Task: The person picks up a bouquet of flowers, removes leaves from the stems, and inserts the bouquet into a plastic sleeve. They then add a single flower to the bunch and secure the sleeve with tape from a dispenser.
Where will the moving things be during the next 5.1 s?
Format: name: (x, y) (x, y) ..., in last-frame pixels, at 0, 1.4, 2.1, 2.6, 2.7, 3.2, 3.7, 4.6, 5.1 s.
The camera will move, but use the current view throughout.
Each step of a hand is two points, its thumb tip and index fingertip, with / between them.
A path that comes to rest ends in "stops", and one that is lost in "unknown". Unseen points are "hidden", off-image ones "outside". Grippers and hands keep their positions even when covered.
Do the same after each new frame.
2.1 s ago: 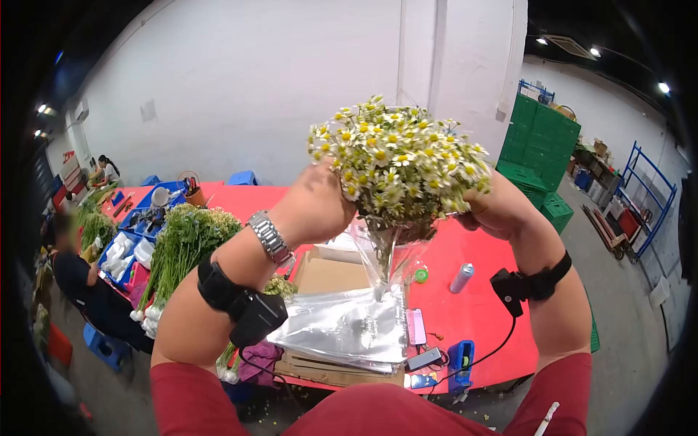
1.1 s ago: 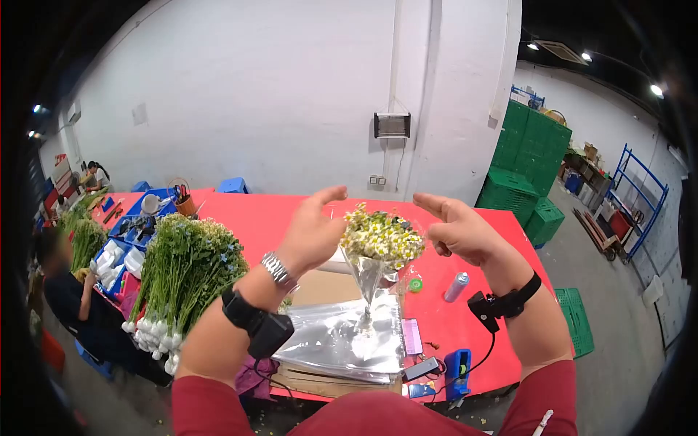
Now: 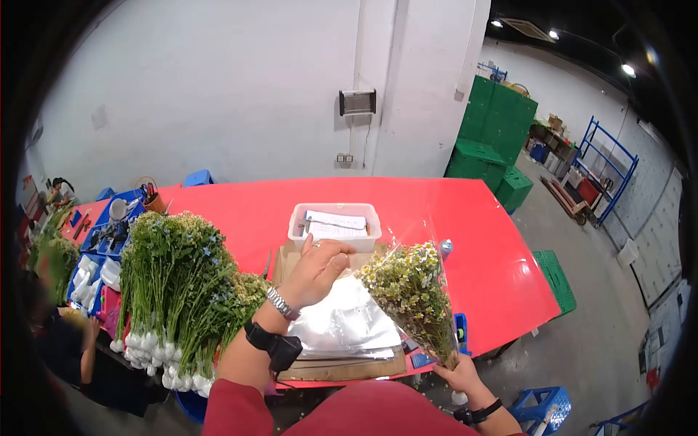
small daisy bouquet in clear sleeve: (420, 305) (419, 368) (450, 374) (425, 372) (423, 370) (438, 366) (445, 330) (462, 288) (459, 288)
left hand: (348, 263)/(349, 251) (459, 371)/(456, 364) (479, 372)/(475, 372) (469, 369)/(464, 362) (467, 367)/(462, 361) (478, 366)/(472, 359) (496, 361)/(507, 342) outside (313, 426)/(312, 427)
right hand: (434, 367)/(436, 357) (473, 349)/(473, 348) (479, 360)/(479, 355) (463, 366)/(460, 368) (467, 369)/(465, 371) (499, 352)/(493, 351) (498, 366)/(497, 359) (472, 332)/(476, 324) (484, 325)/(485, 321)

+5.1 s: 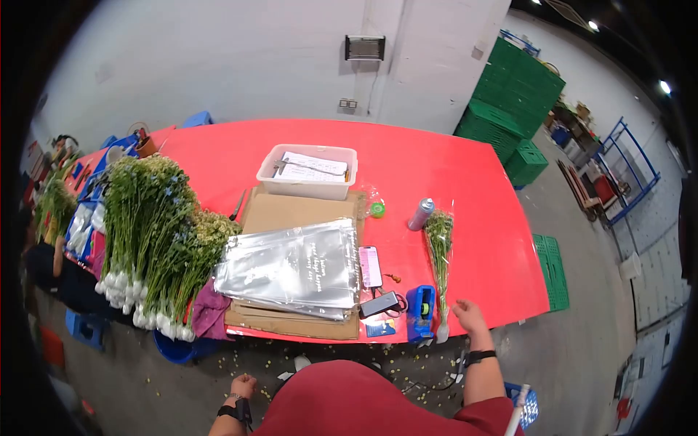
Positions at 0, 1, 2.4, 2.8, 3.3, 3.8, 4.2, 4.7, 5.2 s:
aerosol spray can: (421, 214) (411, 217) (392, 243) stops
leafy bouquet of daisies and blue flowers: hidden (157, 226) (148, 208) (125, 223) (114, 269) (349, 348) (391, 391) (381, 392) (370, 379)
left hand: (254, 378)/(254, 379) (260, 429)/(260, 435) (134, 252)/(126, 247) (108, 265)/(100, 259) (104, 342)/(96, 339) (258, 400)/(248, 387) (303, 433)/(308, 426) (296, 428)/(299, 422) (236, 397)/(231, 394)
right hand: (452, 306)/(456, 301) (410, 209)/(416, 197) (370, 345)/(391, 326) (344, 364)/(362, 346) (343, 389)/(350, 369) (266, 409)/(266, 376) (299, 402)/(294, 386) (281, 413)/(278, 402) (278, 407)/(278, 400)

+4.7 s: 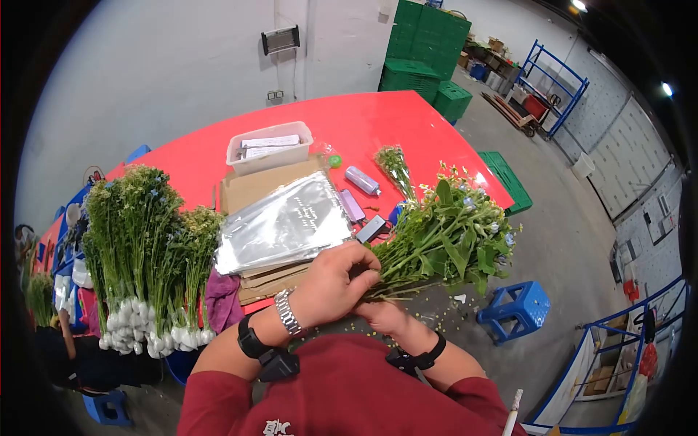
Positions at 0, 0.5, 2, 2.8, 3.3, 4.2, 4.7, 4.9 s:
leafy bouquet of daisies and blue flowers: (414, 256) (399, 253) (397, 247) (393, 233) (383, 224) (392, 247) (398, 254) (398, 251)
left hand: (374, 276)/(375, 266) (307, 285)/(301, 284) (371, 281)/(370, 279) (334, 320)/(324, 295) (328, 314)/(333, 310) (330, 298)/(334, 285) (368, 288)/(365, 274) (374, 285)/(368, 274)
right hand: (346, 308)/(338, 299) (344, 290)/(339, 289) (348, 311)/(347, 304) (349, 280)/(349, 296) (358, 298)/(349, 284) (352, 301)/(341, 274) (345, 320)/(337, 310) (347, 319)/(338, 311)

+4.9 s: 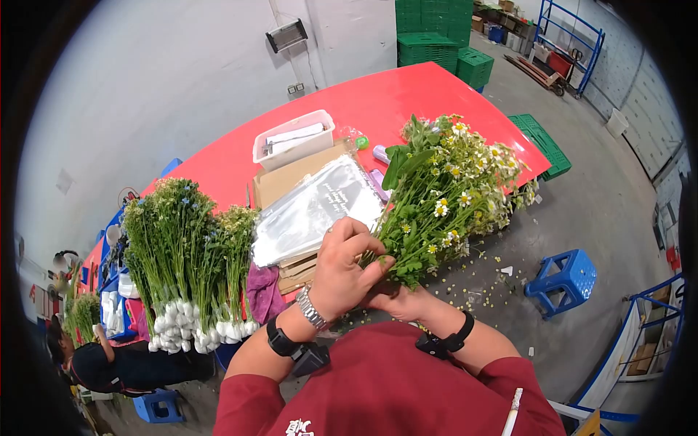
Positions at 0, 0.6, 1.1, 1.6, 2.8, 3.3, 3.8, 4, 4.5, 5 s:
leafy bouquet of daisies and blue flowers: (421, 226) (416, 226) (417, 226) (417, 227) (424, 216) (425, 216) (399, 213) (391, 212) (386, 209) (379, 205)
left hand: (385, 262)/(377, 251) (366, 264)/(361, 260) (358, 262)/(360, 255) (334, 264)/(336, 260) (359, 280)/(358, 278) (359, 286)/(351, 263) (349, 283)/(360, 290) (345, 284)/(360, 294) (344, 284)/(353, 289) (349, 290)/(342, 277)
right hand: (366, 300)/(358, 292) (361, 297)/(354, 282) (362, 296)/(355, 283) (364, 289)/(356, 280) (371, 276)/(368, 278) (370, 277)/(368, 271) (379, 267)/(373, 264) (380, 269)/(379, 258) (385, 268)/(391, 249) (380, 250)/(393, 238)

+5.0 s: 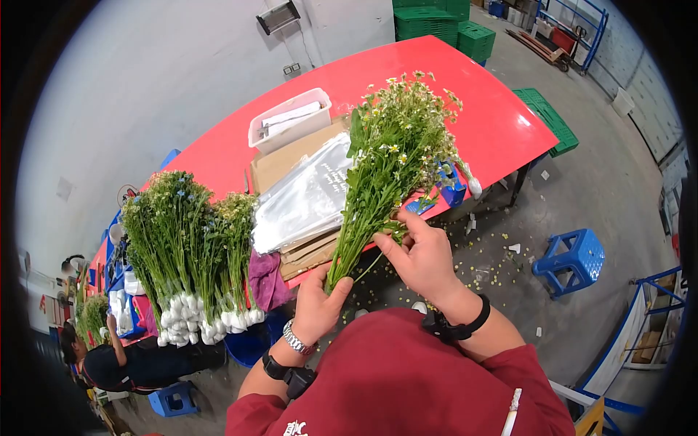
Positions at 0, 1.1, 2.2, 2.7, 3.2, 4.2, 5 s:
leafy bouquet of daisies and blue flowers: (377, 187) (366, 176) (376, 170) (428, 196) (469, 242) (478, 189) (534, 91)
left hand: (348, 281)/(341, 266) (342, 269)/(345, 268) (351, 274)/(348, 264) (371, 287)/(366, 269) (376, 291)/(370, 279) (382, 175)/(373, 175) (358, 180)/(357, 182)
right hand: (379, 239)/(394, 224) (371, 305)/(369, 293) (370, 320)/(367, 311) (388, 274)/(376, 246) (469, 241)/(470, 229) (514, 194)/(515, 181) (508, 107)/(512, 96)

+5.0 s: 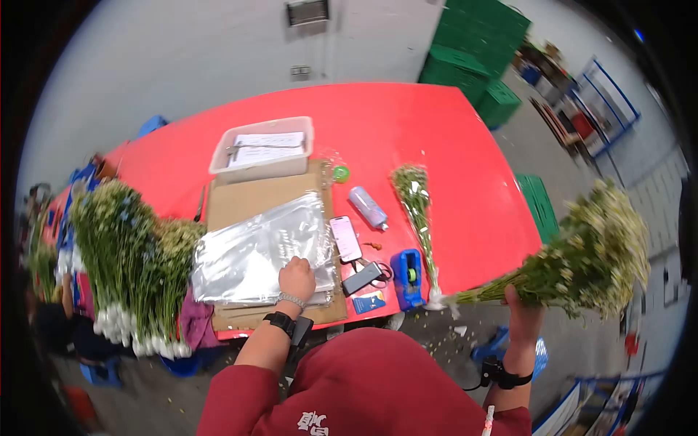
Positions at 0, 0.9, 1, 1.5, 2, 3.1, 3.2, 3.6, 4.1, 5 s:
leafy bouquet of daisies and blue flowers: (551, 278) (490, 268) (485, 267) (463, 274) (485, 263) (447, 265) (435, 272) (425, 240) (368, 208) (321, 186)
clear plastic sleeve with white lettering: (267, 251) (267, 251) (267, 251) (267, 251) (267, 251) (256, 260) (254, 260) (248, 262) (248, 276) (317, 275)
left hand: (308, 270)/(306, 270) (324, 271)/(322, 272) (320, 274)/(315, 275) (324, 278)/(328, 262) (347, 285)/(332, 263) (296, 264)/(288, 271) (292, 258)/(289, 266) (311, 261)/(308, 261) (294, 251)/(288, 250) (306, 281)/(303, 266)
right hand: (509, 286)/(523, 265) (472, 267)/(464, 253) (467, 268)/(458, 255) (446, 286)/(440, 259) (458, 265)/(454, 255) (420, 271)/(425, 241) (400, 282)/(405, 252) (371, 269)/(372, 247) (337, 237)/(320, 219) (331, 225)/(309, 219)

